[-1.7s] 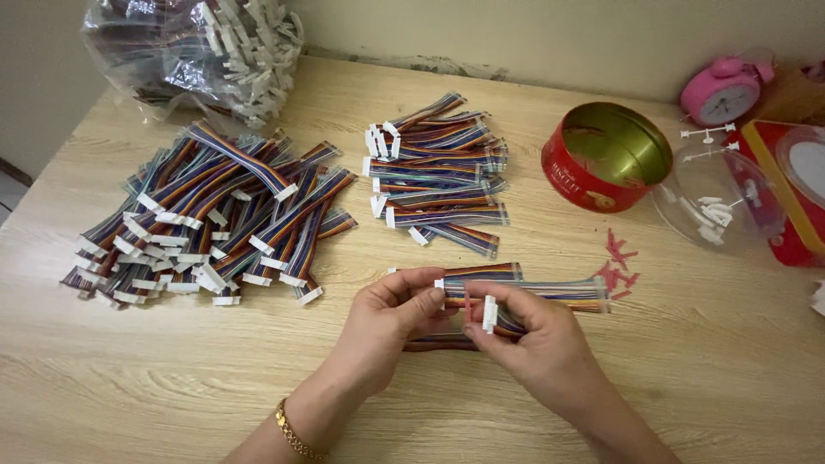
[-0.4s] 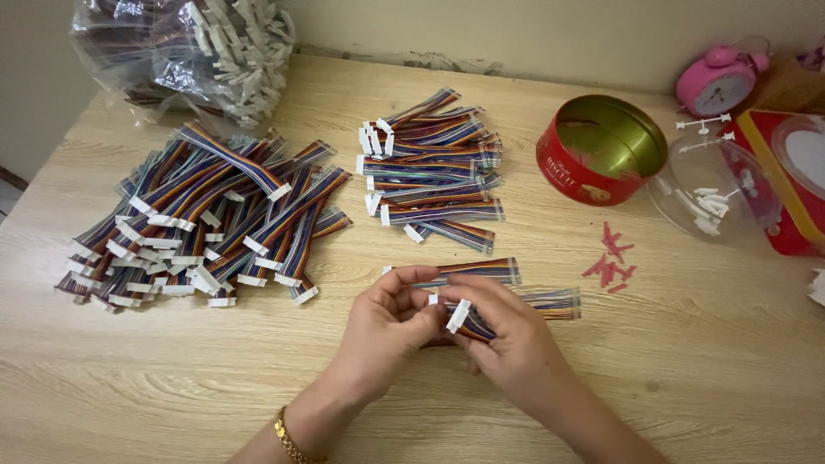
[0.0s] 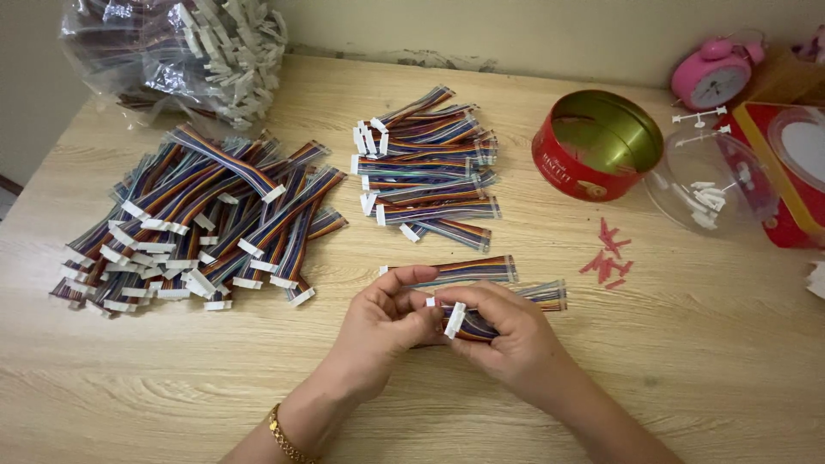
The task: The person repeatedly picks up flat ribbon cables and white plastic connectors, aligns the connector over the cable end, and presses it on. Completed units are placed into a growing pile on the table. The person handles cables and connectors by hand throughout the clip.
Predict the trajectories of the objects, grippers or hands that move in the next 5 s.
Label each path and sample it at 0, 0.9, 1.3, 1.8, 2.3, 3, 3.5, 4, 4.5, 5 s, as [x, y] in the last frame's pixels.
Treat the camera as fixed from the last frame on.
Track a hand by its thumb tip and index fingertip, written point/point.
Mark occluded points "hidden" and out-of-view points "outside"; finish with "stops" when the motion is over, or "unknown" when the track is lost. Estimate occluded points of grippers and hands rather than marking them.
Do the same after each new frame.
rainbow ribbon cable with white connector: [500, 298] [528, 298] [526, 304] [517, 304] [518, 308] [513, 297] [515, 303] [514, 298] [497, 285] [502, 294]
rainbow ribbon cable with white connector: [490, 331] [490, 334] [489, 337] [484, 340] [485, 344] [488, 340] [488, 339] [494, 328] [493, 305] [531, 327]
left hand: [433, 309]/[435, 276] [434, 306]/[437, 278] [434, 310]/[431, 280] [428, 310]/[419, 275] [437, 309]/[423, 290] [427, 306]/[418, 282] [432, 304]/[424, 287] [433, 301]/[444, 289] [420, 291]/[433, 280] [449, 320]/[457, 307]
right hand: [449, 342]/[441, 295] [460, 348]/[446, 292] [458, 348]/[440, 296] [448, 352]/[434, 298] [463, 346]/[437, 301] [461, 342]/[434, 297] [455, 345]/[436, 296] [458, 339]/[441, 285] [467, 315]/[469, 305] [468, 326]/[489, 331]

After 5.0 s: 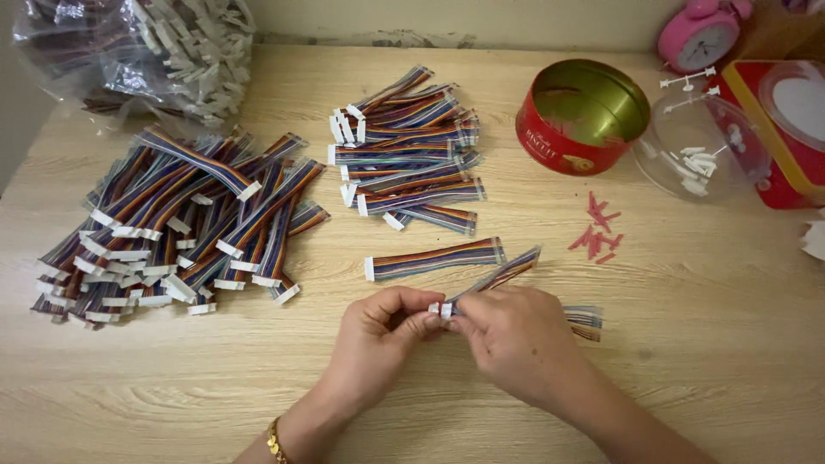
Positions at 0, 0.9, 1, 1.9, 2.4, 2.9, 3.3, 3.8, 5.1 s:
rainbow ribbon cable with white connector: [487, 284] [506, 293] [502, 294] [496, 294] [495, 286] [488, 284] [441, 302] stops
rainbow ribbon cable with white connector: [518, 317] [490, 314] [492, 317] [488, 323] [512, 321] [508, 319] [593, 242] [613, 238] [601, 282]
rainbow ribbon cable with white connector: [421, 196] [421, 196] [421, 196] [421, 196] [421, 196] [421, 196] [421, 196] [425, 214] [432, 231]
left hand: [435, 314]/[442, 301] [420, 299]/[431, 292] [419, 300]/[432, 292] [415, 298]/[428, 289] [423, 305]/[433, 295] [430, 311]/[440, 300] [369, 294]/[361, 275] [372, 206]/[373, 195] [379, 266]/[387, 251]
right hand: [453, 320]/[476, 324] [441, 333]/[438, 283] [446, 334]/[430, 283] [451, 340]/[425, 283] [445, 323]/[468, 322] [445, 320]/[461, 319] [559, 255]/[577, 239] [588, 246]/[595, 237] [566, 237]/[559, 236]

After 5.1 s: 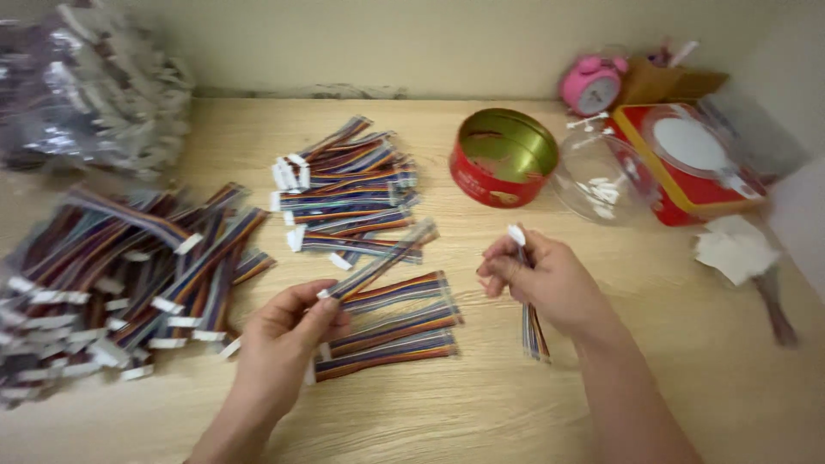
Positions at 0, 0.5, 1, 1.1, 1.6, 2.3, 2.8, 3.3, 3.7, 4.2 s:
rainbow ribbon cable with white connector: [528, 296] [457, 346] [438, 343] [438, 342] [428, 324] [407, 335] [412, 333] [413, 340] [421, 349] [418, 351]
rainbow ribbon cable with white connector: [378, 264] [401, 269] [416, 287] [414, 290] [420, 291] [433, 306] [445, 296] [458, 293] [463, 305] [457, 306]
left hand: [328, 302]/[335, 286] [324, 302]/[340, 286] [343, 309]/[355, 301] [345, 310]/[357, 302] [350, 309]/[360, 302] [366, 322]/[373, 312] [367, 322]/[374, 311] [367, 327]/[377, 308] [371, 328]/[375, 316] [365, 329]/[353, 296]
right hand: [495, 259]/[490, 259] [421, 318]/[412, 314] [401, 324]/[401, 296] [401, 327]/[397, 295] [391, 334]/[383, 292] [405, 350]/[366, 301] [407, 349]/[373, 307] [400, 356]/[375, 310] [397, 358]/[377, 315] [392, 367]/[366, 318]

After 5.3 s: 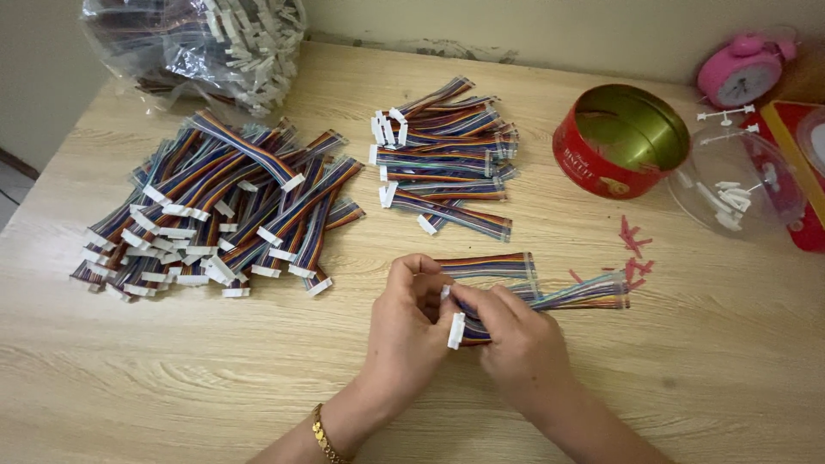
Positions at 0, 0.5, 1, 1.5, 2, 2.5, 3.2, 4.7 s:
rainbow ribbon cable with white connector: [492, 331] [501, 322] [518, 336] [509, 335] [516, 329] [514, 330] [513, 320] [511, 322]
left hand: [452, 297]/[436, 268] [450, 298]/[437, 263] [451, 303]/[439, 267] [449, 301]/[433, 281] [451, 302]/[437, 272] [449, 302]/[439, 280] [457, 296]/[470, 300] [466, 301]/[472, 306]
right hand: [488, 331]/[459, 285] [483, 335]/[463, 283] [482, 340]/[462, 293] [469, 332]/[450, 296] [476, 329]/[461, 292] [475, 340]/[454, 289] [467, 326]/[469, 285] [485, 339]/[469, 289]

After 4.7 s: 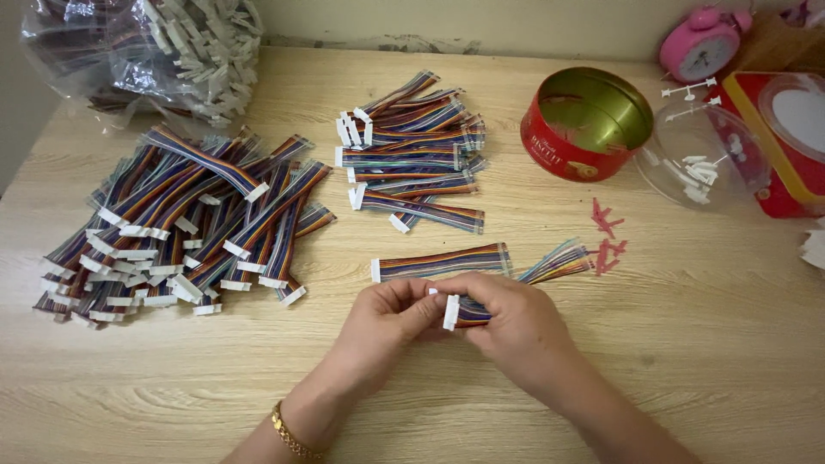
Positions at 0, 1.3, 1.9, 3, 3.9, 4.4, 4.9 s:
rainbow ribbon cable with white connector: [483, 314] [536, 284] [531, 317] [524, 315] [499, 294] [617, 284] [599, 286]
rainbow ribbon cable with white connector: [518, 280] [488, 257] [496, 284] [493, 298] [457, 299] [458, 334] [458, 334]
left hand: [439, 297]/[446, 301] [404, 270]/[412, 271] [440, 309]/[449, 303] [430, 295]/[447, 301] [424, 292]/[431, 290] [386, 270]/[373, 257] [367, 219]/[368, 185]
right hand: [459, 334]/[439, 285] [519, 300]/[522, 278] [463, 315]/[479, 319] [461, 315]/[472, 320] [481, 293]/[484, 298] [547, 270]/[567, 267] [548, 267]/[568, 263]

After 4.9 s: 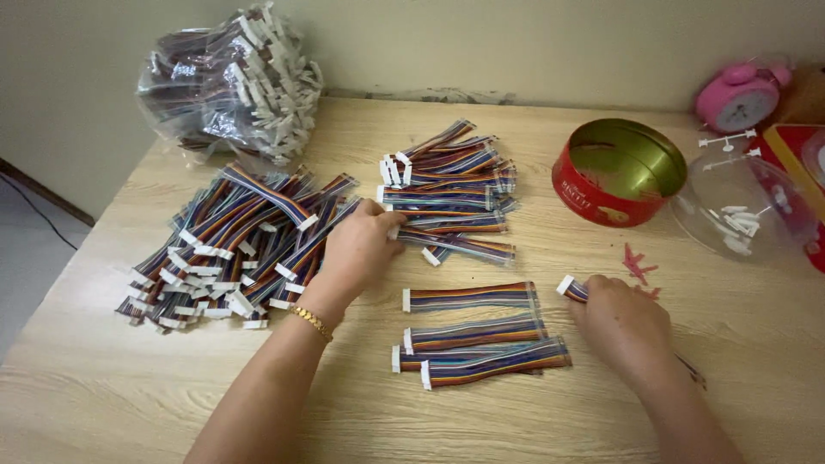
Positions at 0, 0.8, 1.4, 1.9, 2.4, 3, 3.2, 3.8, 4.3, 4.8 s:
rainbow ribbon cable with white connector: [625, 326] [585, 327] [537, 349] [537, 345] [507, 331] [495, 335] [495, 346] [495, 351] [496, 348] [508, 352]
rainbow ribbon cable with white connector: [452, 244] [504, 265] [501, 293] [528, 302] [536, 301] [541, 313] stops
small red plastic clip: hidden hidden [503, 320] [489, 315] [469, 311] hidden hidden hidden hidden hidden
left hand: [399, 249]/[402, 218] [437, 290]/[453, 287] [443, 301]/[450, 291] [446, 300]/[457, 289] [458, 310]/[468, 305] [462, 310]/[470, 306] [464, 308]/[470, 301] [461, 315]/[472, 307] [459, 312]/[470, 306] [460, 321]/[464, 310]
right hand: [572, 304]/[594, 302] [551, 305]/[546, 300] [506, 326]/[504, 314] [490, 340]/[487, 300] [479, 338]/[472, 294] [474, 345]/[458, 290] [481, 338]/[468, 293] [491, 336]/[464, 295] [487, 344]/[467, 298] [494, 341]/[466, 303]

